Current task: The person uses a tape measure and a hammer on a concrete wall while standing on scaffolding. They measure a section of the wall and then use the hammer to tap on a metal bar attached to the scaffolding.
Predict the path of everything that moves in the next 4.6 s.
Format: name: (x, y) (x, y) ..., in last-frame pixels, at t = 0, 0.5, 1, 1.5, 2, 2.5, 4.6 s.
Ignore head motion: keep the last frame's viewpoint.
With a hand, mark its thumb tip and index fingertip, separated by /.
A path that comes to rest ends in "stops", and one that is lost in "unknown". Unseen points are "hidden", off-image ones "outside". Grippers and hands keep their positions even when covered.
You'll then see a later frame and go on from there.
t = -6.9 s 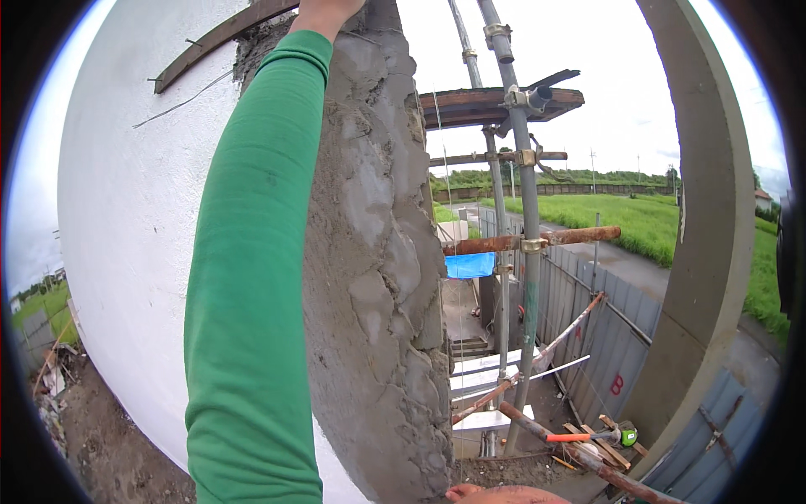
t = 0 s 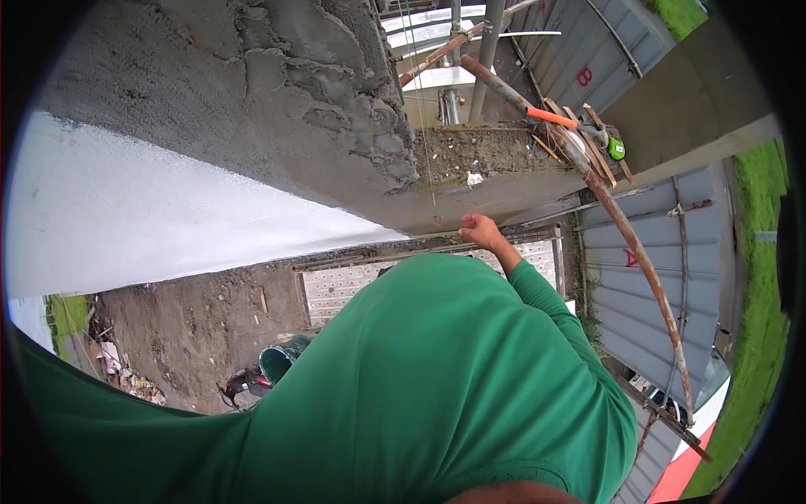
right hand: (460, 234)/(465, 220) (512, 287)/(513, 278) (509, 246)/(512, 251) (501, 220)/(505, 224) (500, 218)/(504, 220) (498, 216)/(502, 217) (514, 280)/(515, 282)

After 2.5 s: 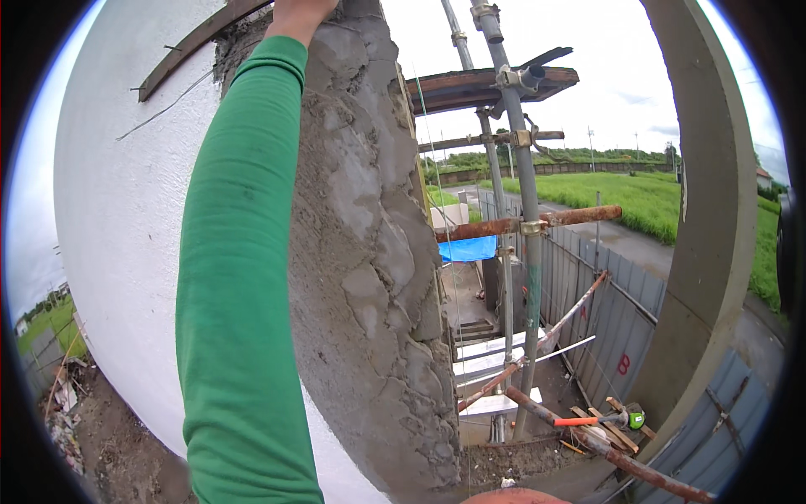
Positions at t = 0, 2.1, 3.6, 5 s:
left hand: outside (408, 322)/(413, 302) (426, 425)/(430, 407) unknown
right hand: outside outside outside (583, 461)/(571, 460)

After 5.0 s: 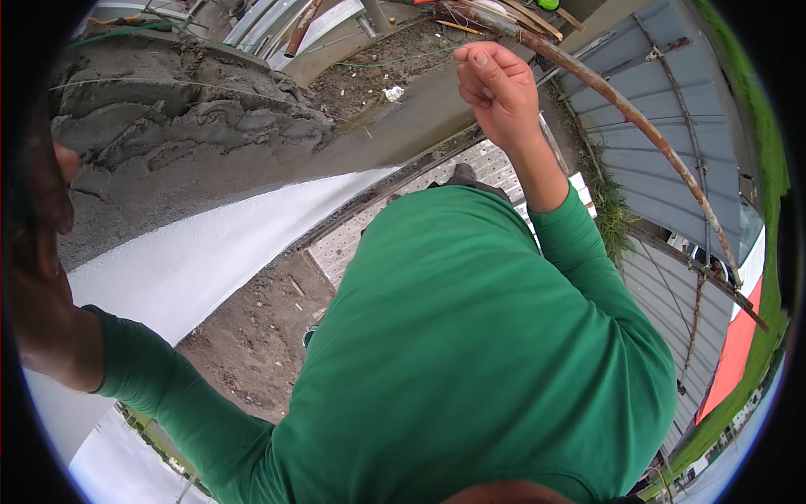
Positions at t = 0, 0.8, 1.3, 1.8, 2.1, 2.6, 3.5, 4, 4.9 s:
wooden H-shaped spool of green string: hidden (456, 100) (412, 147) (447, 108) (434, 139) (399, 69) (453, 132) (453, 154) (432, 162)
right hand: (475, 54)/(452, 55) (692, 152)/(675, 123) (656, 158)/(648, 151) (744, 137)/(746, 120) (654, 81)/(641, 74) (469, 206)/(467, 200) (487, 100)/(488, 104) (481, 120)/(489, 128) (445, 133)/(445, 133)

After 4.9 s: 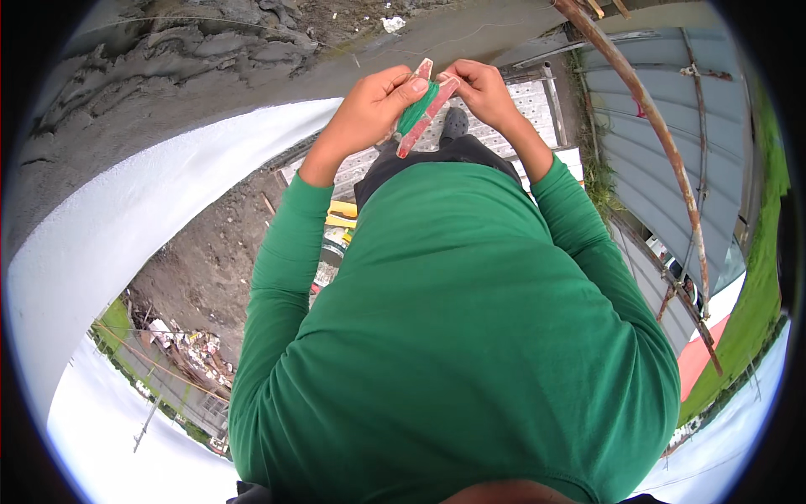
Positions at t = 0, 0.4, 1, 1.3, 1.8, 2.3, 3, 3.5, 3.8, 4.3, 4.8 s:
wooden H-shaped spool of green string: (419, 107) (391, 56) (372, 14) (433, 91) (439, 19) (406, 72) (421, 98) (436, 18) (428, 38) (413, 113) (398, 72)
left hand: (424, 84)/(406, 102) (390, 50)/(378, 53) (345, 10)/(361, 18) (432, 60)/(415, 74) (427, 21)/(420, 22) (410, 58)/(386, 73) (425, 81)/(406, 88) (429, 12)/(422, 12) (405, 22)/(413, 34) (410, 105)/(389, 107) (392, 74)/(385, 77)
right hand: (444, 77)/(444, 77) (414, 109)/(402, 97) (468, 85)/(462, 92) (476, 49)/(466, 54) (454, 97)/(438, 86) (447, 74)/(451, 79) (465, 43)/(463, 44) (454, 78)/(439, 70) (426, 106)/(413, 103) (439, 73)/(460, 81) (408, 90)/(416, 76)

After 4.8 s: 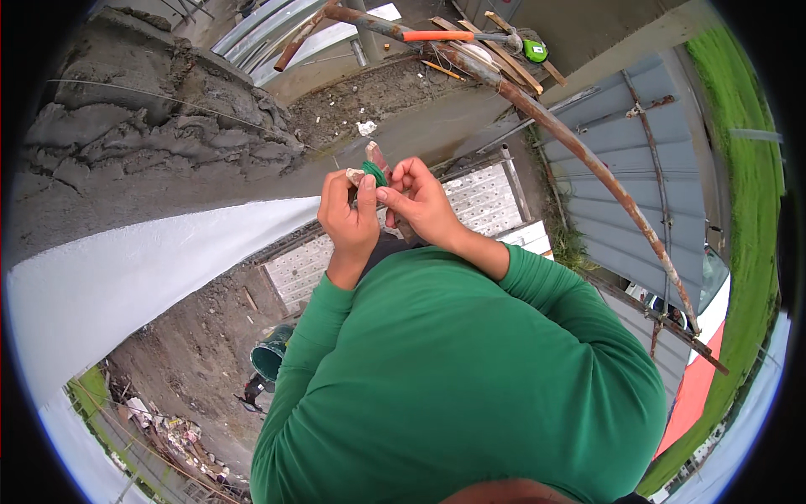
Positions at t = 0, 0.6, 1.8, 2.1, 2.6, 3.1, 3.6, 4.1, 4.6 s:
wooden H-shaped spool of green string: (373, 176) (341, 210) (379, 281) (403, 291) (419, 297) (420, 304) (415, 301) hidden hidden
left hand: (368, 177)/(362, 180) (358, 216)/(352, 203) (375, 268)/(368, 256) (417, 288)/(421, 279) (420, 296)/(424, 287) (419, 301)/(423, 296) (432, 265)/(437, 265) (415, 281)/(427, 278) (356, 173)/(378, 138)
right hand: (381, 189)/(387, 177) (361, 226)/(356, 181) (436, 194)/(418, 187) (441, 252)/(433, 252) (424, 265)/(419, 271) (419, 267)/(417, 274) (428, 270)/(419, 275) (419, 213)/(415, 203) (418, 243)/(366, 228)

